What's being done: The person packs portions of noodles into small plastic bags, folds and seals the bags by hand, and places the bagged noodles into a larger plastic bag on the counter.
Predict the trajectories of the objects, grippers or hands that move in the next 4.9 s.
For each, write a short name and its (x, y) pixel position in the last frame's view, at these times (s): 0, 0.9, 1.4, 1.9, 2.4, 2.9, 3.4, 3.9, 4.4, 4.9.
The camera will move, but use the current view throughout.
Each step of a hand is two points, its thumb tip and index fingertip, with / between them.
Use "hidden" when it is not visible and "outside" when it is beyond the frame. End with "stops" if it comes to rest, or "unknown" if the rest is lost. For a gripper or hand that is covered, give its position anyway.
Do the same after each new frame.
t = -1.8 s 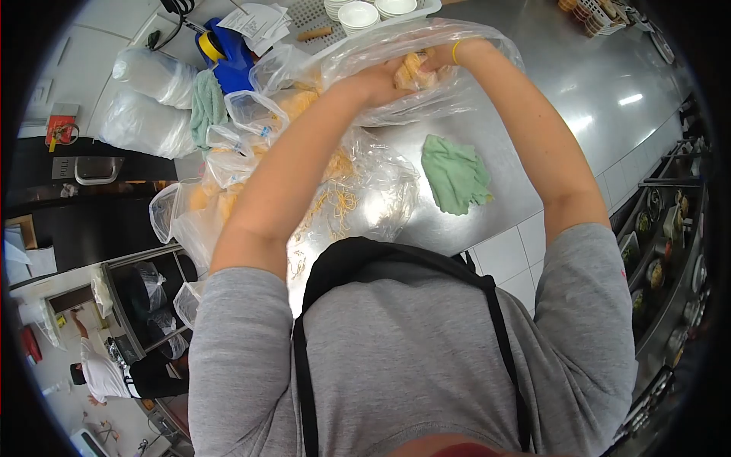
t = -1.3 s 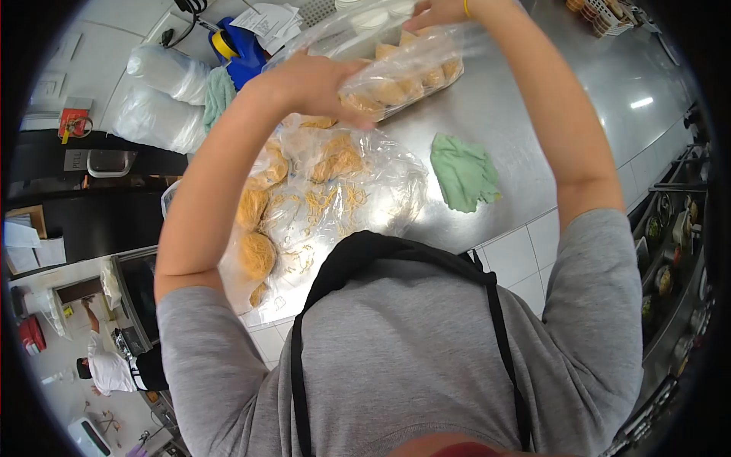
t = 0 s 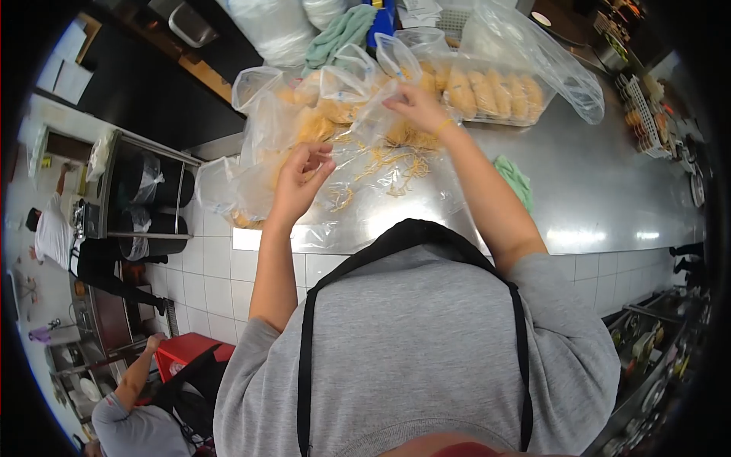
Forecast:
small bag of noodles: (405, 128) (395, 153) (401, 182) (397, 184) (416, 193) (409, 185) (392, 135) (407, 141) (408, 110) (423, 124)
left hand: (333, 165)/(329, 151) (375, 96)/(365, 96) (411, 187)/(413, 160) (409, 195)/(409, 174) (427, 181)/(435, 179) (429, 167)/(427, 178) (355, 90)/(374, 111) (400, 120)/(408, 125) (409, 119)/(410, 132) (433, 99)/(435, 102)
right hand: (386, 111)/(392, 100) (394, 115)/(389, 88) (362, 116)/(351, 121) (385, 130)/(371, 139) (487, 47)/(469, 41) (421, 81)/(405, 96) (385, 145)/(410, 87) (472, 89)/(430, 89) (428, 101)/(405, 104) (420, 57)/(415, 61)

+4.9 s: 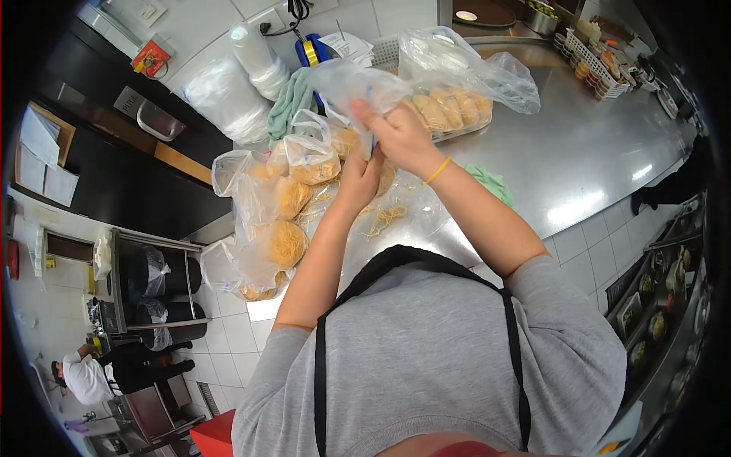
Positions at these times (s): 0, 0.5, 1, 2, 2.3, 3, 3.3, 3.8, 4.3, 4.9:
small bag of noodles: (379, 166) (384, 155) (383, 163) (400, 174) (411, 184) (387, 220) (387, 231) (390, 174) (417, 231) (404, 237)
left hand: (379, 141)/(383, 142) (342, 129)/(369, 146) (355, 131)/(370, 151) (369, 152)/(388, 168) (383, 161)/(396, 171) (393, 204)/(391, 200) (386, 223)/(390, 219) (369, 162)/(372, 166) (401, 222)/(396, 220) (405, 244)/(403, 236)
right hand: (348, 114)/(349, 116) (390, 156)/(358, 214) (391, 181)/(393, 149) (438, 142)/(412, 163) (422, 162)/(390, 172) (400, 206)/(386, 180) (440, 207)/(452, 203) (382, 196)/(390, 206) (409, 197)/(419, 206) (412, 244)/(400, 224)

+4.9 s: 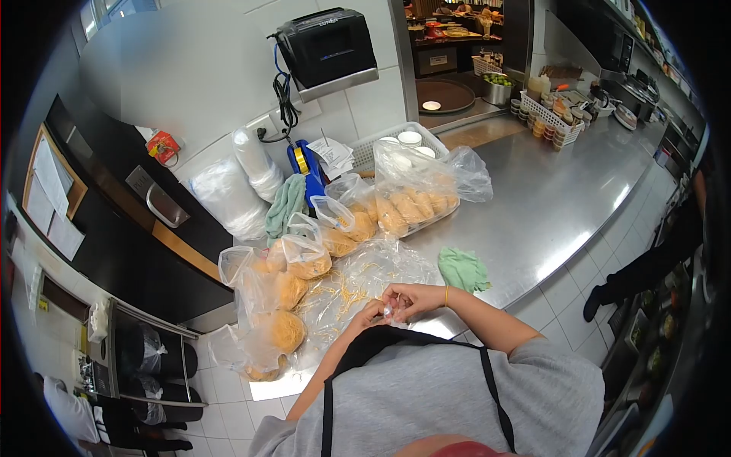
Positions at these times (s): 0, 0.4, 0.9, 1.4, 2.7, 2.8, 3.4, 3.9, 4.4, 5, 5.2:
large clear plastic bag: (429, 174) (429, 174) (429, 174) (429, 174) (429, 174) (429, 174) (431, 172) (418, 177) (421, 176) (415, 192) (415, 192)
small bag of noodles: (391, 316) (384, 315) (387, 316) (383, 309) (387, 306) (403, 269) (403, 179) (404, 197) (410, 199) hidden hidden
small bag of noodles: (360, 225) (360, 225) (360, 225) (360, 225) (360, 225) (360, 225) (360, 225) (360, 225) (358, 220) (351, 229) (367, 269)
left hand: (392, 322)/(390, 316) (381, 311)/(380, 305) (381, 306)/(377, 304) (373, 297)/(371, 294) (383, 295)/(380, 278) (382, 247)/(380, 229) (396, 175)/(390, 150) (387, 171)/(375, 138) (341, 180)/(334, 152) (326, 204)/(320, 216) (326, 233)/(318, 244)
right hand: (397, 321)/(385, 306) (392, 322)/(389, 310) (385, 304)/(389, 302) (380, 302)/(380, 297) (394, 320)/(387, 294) (407, 287)/(406, 257) (401, 184)/(402, 164) (394, 191)/(395, 182) (399, 181)/(401, 176) (372, 248)/(365, 233) (366, 246)/(368, 237)

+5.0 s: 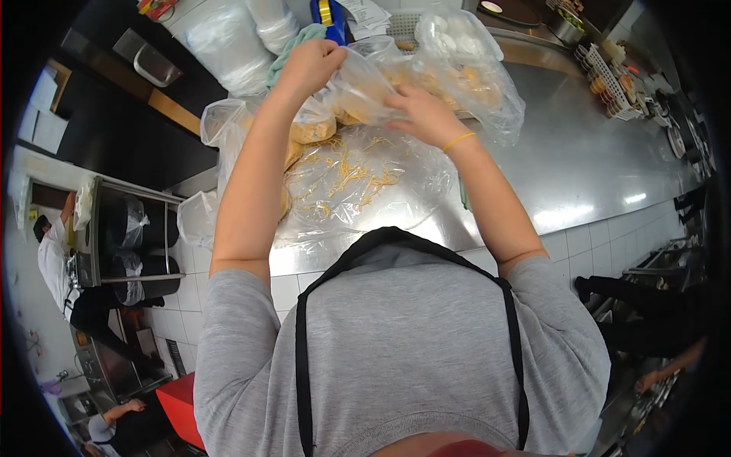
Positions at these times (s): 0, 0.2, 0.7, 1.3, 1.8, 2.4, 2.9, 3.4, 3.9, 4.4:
small bag of noodles: (368, 97) (376, 145) (372, 187) (380, 191) (378, 174) (378, 177) (384, 182) (391, 175) (370, 143) (383, 145)
left hand: (348, 53)/(337, 68) (340, 88)/(326, 101) (380, 181)/(375, 157) (380, 161)/(391, 164) (377, 162)/(372, 162) (364, 147)/(358, 157) (376, 153)/(375, 160) (397, 145)/(402, 156) (325, 130)/(350, 144) (386, 126)/(389, 119)
right hand: (393, 122)/(389, 101) (389, 115)/(394, 106) (342, 138)/(371, 136) (352, 139)/(351, 150) (389, 112)/(376, 124) (368, 166)/(372, 156) (374, 127)/(366, 130) (366, 76)/(364, 87) (361, 122)/(357, 101) (364, 99)/(363, 81)

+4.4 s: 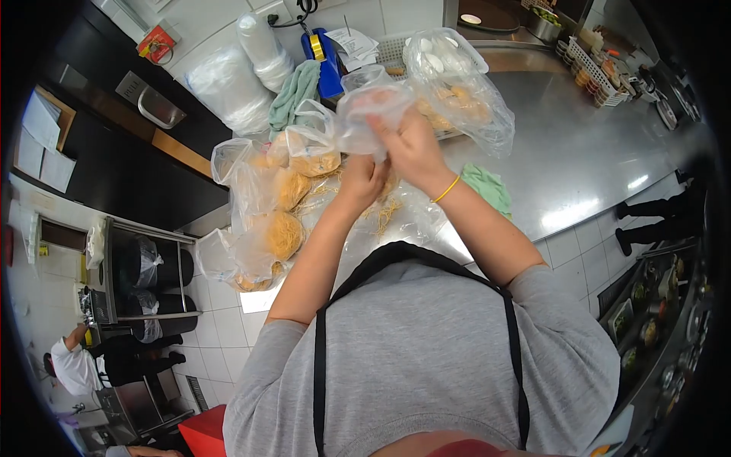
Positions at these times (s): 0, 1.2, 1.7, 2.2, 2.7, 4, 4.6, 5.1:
small bag of noodles: (386, 171) (406, 173) (378, 141) (396, 151) (399, 157) (414, 166) (405, 185) (409, 225)
left hand: (387, 154)/(389, 146) (372, 152)/(387, 156) (342, 133)/(348, 148) (364, 132)/(373, 154) (369, 142)/(381, 150) (402, 153)/(408, 158) (387, 185)/(383, 187) (402, 218)/(399, 213)
right hand: (365, 132)/(361, 116) (406, 148)/(369, 174) (429, 144)/(412, 132) (396, 174)/(411, 130) (402, 170)/(413, 128) (398, 175)/(388, 168) (394, 206)/(401, 204) (408, 200)/(414, 211)

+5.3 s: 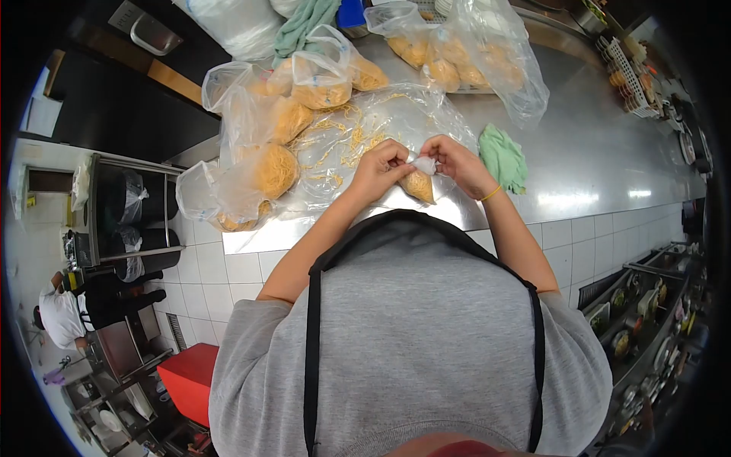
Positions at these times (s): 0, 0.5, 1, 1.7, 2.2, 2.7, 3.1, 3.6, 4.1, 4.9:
small bag of noodles: (417, 183) (403, 186) (398, 177) (397, 173) (400, 168) (436, 138) (519, 54) (479, 42) (474, 46) (483, 44)
left hand: (413, 171)/(406, 164) (405, 167)/(405, 163) (397, 160)/(398, 153) (396, 167)/(396, 159) (395, 161)/(381, 142) (441, 150)/(431, 101) (478, 32)/(470, 10) (464, 46)/outside (469, 47)/outside (306, 44)/(307, 47)
right hand: (434, 148)/(425, 149) (413, 177)/(415, 167) (406, 167)/(412, 161) (406, 173)/(411, 166) (406, 176)/(409, 148) (463, 135)/(439, 115) (522, 63)/(525, 41) (491, 31)/(482, 35) (481, 46)/(480, 38) (346, 95)/(335, 71)

